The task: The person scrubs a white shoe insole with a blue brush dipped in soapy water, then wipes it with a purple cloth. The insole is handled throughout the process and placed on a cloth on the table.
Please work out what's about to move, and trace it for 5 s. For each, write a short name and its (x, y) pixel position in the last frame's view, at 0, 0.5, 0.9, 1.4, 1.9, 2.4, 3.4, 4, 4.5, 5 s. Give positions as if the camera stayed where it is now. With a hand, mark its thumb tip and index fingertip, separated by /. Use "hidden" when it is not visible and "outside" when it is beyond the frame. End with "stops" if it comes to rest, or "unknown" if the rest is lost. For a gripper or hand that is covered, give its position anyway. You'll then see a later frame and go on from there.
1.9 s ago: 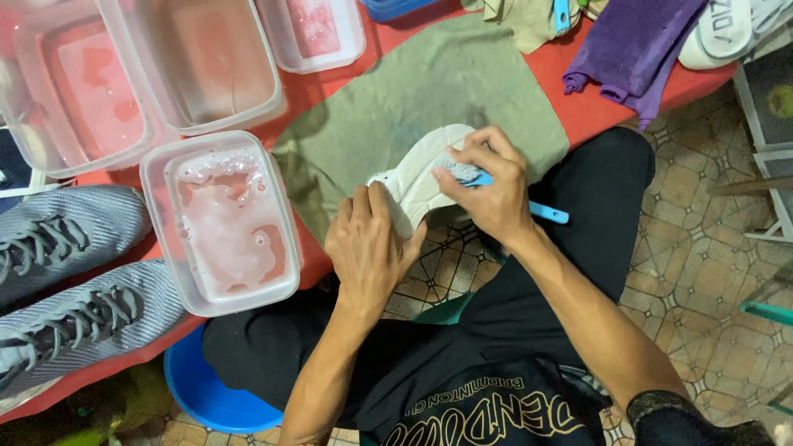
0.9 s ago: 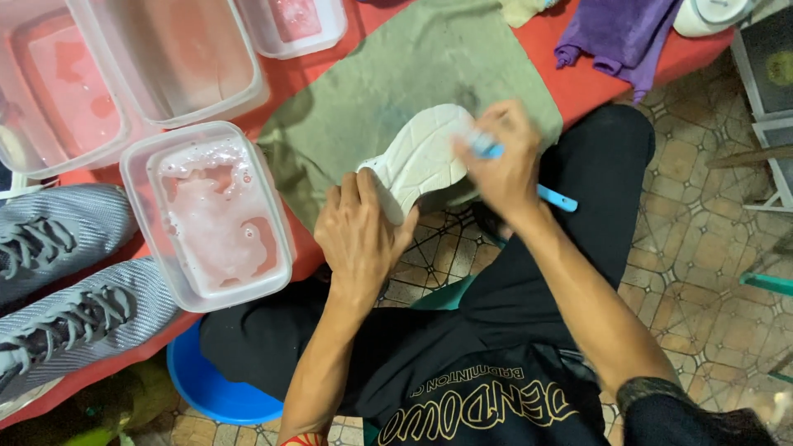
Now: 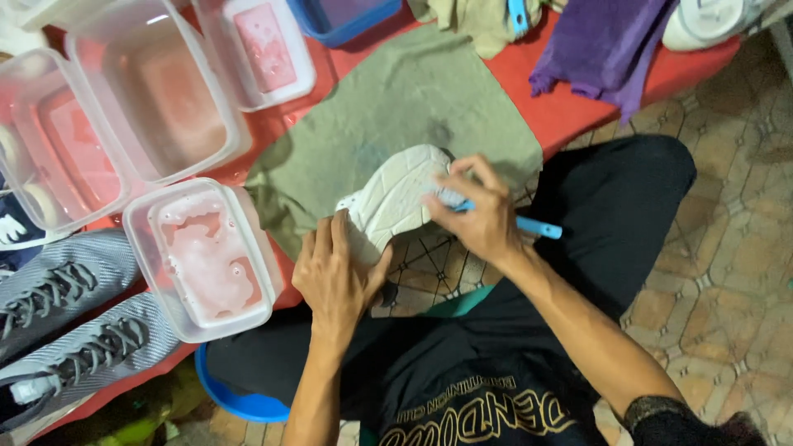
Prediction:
white shoe insole: (385, 206) (389, 209) (383, 206) (385, 198) (377, 206) (374, 217) (385, 209) (379, 205) (373, 209) (374, 201)
blue scrub brush: (496, 216) (511, 176) (501, 172) (489, 179) (479, 187) (490, 202) (503, 190) (484, 194) (494, 180) (464, 190)
left hand: (391, 244)/(346, 214) (391, 246)/(349, 215) (391, 245)/(348, 213) (398, 234)/(351, 207) (392, 244)/(346, 215) (386, 258)/(338, 229) (391, 251)/(344, 220) stops
right hand: (428, 197)/(439, 187) (436, 179)/(443, 177) (420, 189)/(430, 181) (376, 205)/(410, 185) (392, 193)/(397, 178) (407, 198)/(423, 195) (432, 173)/(442, 155) (412, 195)/(419, 192) (431, 160)/(440, 165) (392, 226)/(398, 209)

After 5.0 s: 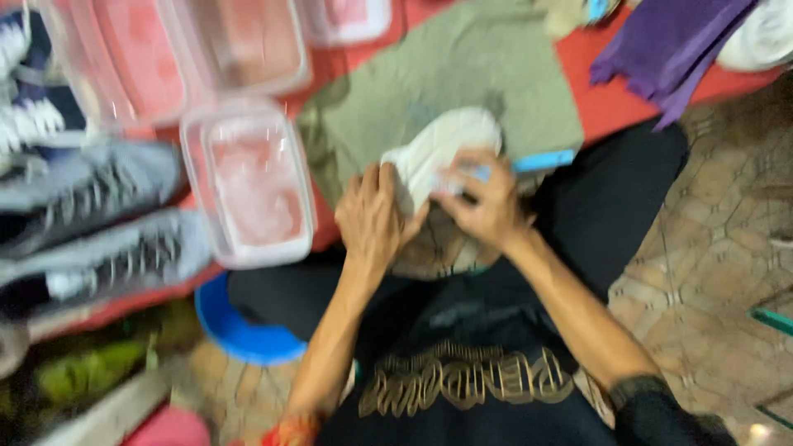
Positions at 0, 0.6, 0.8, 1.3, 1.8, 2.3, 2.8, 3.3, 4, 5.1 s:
white shoe insole: (421, 164) (425, 168) (426, 171) (423, 175) (421, 171) (423, 173) (425, 175) (425, 170) (432, 166) (436, 173)
blue scrub brush: (508, 167) (527, 179) (522, 180) (530, 179) (522, 177) (525, 182) (545, 172) (543, 171) (565, 169) (533, 134)
left hand: (427, 201)/(389, 175) (428, 211)/(389, 173) (429, 214)/(390, 173) (426, 215)/(389, 174) (427, 209)/(388, 171) (428, 213)/(390, 175) (421, 214)/(387, 177) (424, 215)/(391, 172) (437, 206)/(391, 173) (458, 214)/(405, 170)
right hand: (431, 191)/(441, 175) (454, 173)/(461, 154) (450, 179)/(455, 162) (468, 150)/(482, 149) (449, 172)/(459, 178) (451, 177)/(469, 168) (483, 133)/(492, 119) (468, 171)/(477, 168) (501, 136)/(507, 122) (443, 129)/(459, 114)

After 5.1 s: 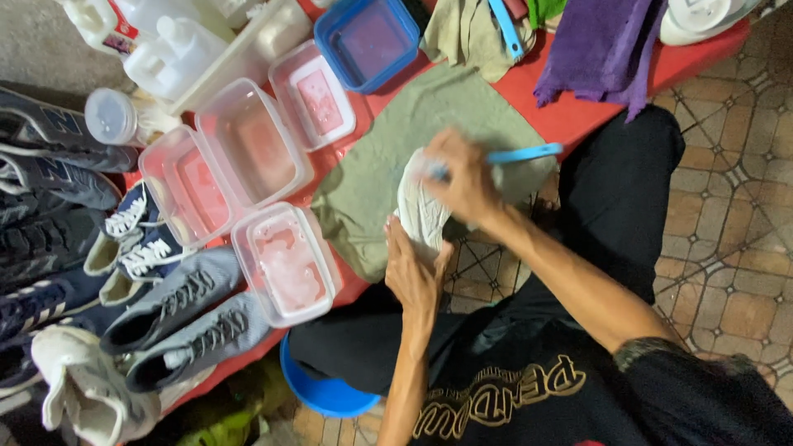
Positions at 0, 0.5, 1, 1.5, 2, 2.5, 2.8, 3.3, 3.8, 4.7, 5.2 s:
blue scrub brush: (492, 159) (494, 173) (472, 161) (456, 171) (460, 159) (451, 181) (460, 160) (446, 198) (458, 178) (478, 184) (478, 210)
right hand: (413, 178)/(424, 162) (419, 180)/(424, 164) (437, 154)/(451, 138) (424, 161)/(439, 154) (436, 150)/(451, 145) (423, 176)/(435, 162) (433, 148)/(451, 145) (413, 195)/(420, 178) (419, 180)/(431, 151) (425, 196)/(422, 169) (427, 222)/(422, 199)

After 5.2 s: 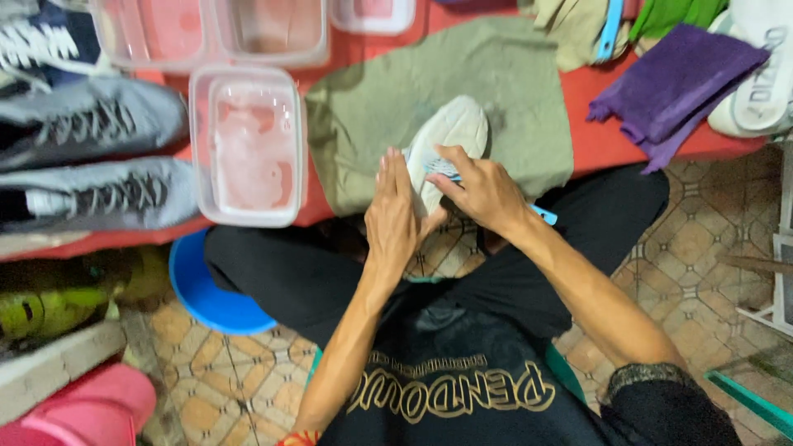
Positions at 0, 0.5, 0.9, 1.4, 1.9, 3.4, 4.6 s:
blue scrub brush: (488, 191) (502, 158) (502, 168) (486, 159) (486, 159) (510, 169) (488, 200)
right hand: (431, 179)/(437, 152) (475, 143)/(494, 122) (475, 154)/(493, 129) (458, 136)/(482, 115) (452, 133)/(464, 119) (486, 145)/(493, 135) (453, 182)/(462, 169)

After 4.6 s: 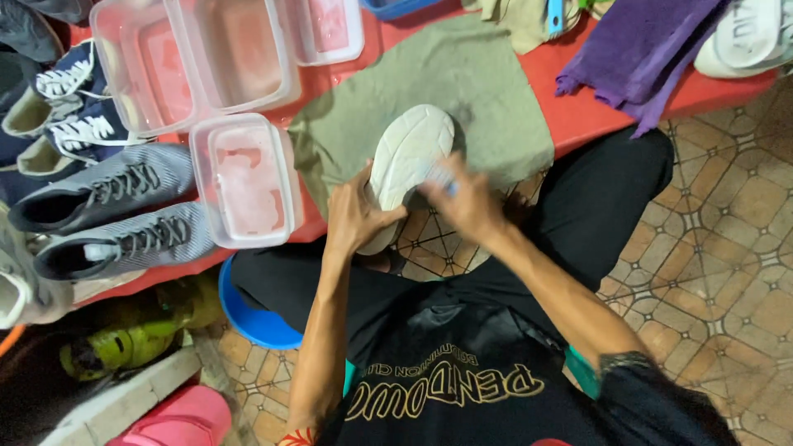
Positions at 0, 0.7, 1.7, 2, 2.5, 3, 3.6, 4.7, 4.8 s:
white shoe insole: (399, 171) (389, 175) (403, 145) (402, 144) (402, 155) stops
blue scrub brush: (458, 195) (488, 184) (477, 194) (487, 178) (467, 190) (473, 209) (484, 224) (479, 213) (482, 222)
left hand: (413, 210)/(373, 169) (394, 215)/(364, 166) (403, 157)/(383, 114) (408, 163)/(387, 111) (398, 170)/(383, 134) (401, 190)/(380, 142) (398, 185)/(383, 135) (397, 178)/(382, 130) (395, 174)/(384, 135)
right hand: (419, 183)/(431, 169) (463, 165)/(475, 144) (455, 185)/(462, 165) (466, 164)/(475, 155) (446, 172)/(455, 167) (448, 192)/(457, 187) (475, 187)/(481, 186) (481, 178)/(488, 174) (484, 184)/(489, 180)

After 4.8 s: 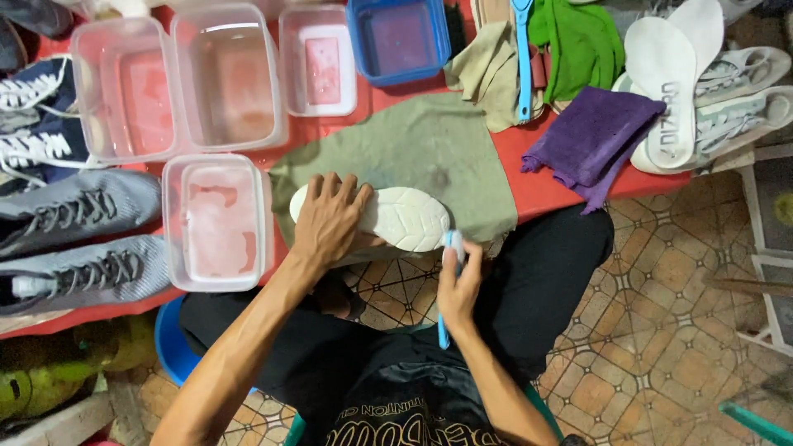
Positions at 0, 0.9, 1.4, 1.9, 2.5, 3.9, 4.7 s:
blue scrub brush: (450, 282) (450, 267) (468, 279) (451, 259) (433, 261) (433, 260) (421, 255)
left hand: (371, 231)/(365, 194) (387, 223)/(372, 187) (373, 193)/(377, 187) (374, 199)/(381, 188) (389, 241)/(371, 184) (384, 206)/(374, 185) (385, 231)/(374, 183)
right hand: (454, 248)/(458, 243) (441, 247)/(450, 244) (465, 249)/(469, 246) (439, 242)/(442, 240) (412, 249)/(416, 235) (410, 249)/(422, 230) (397, 242)/(405, 224)

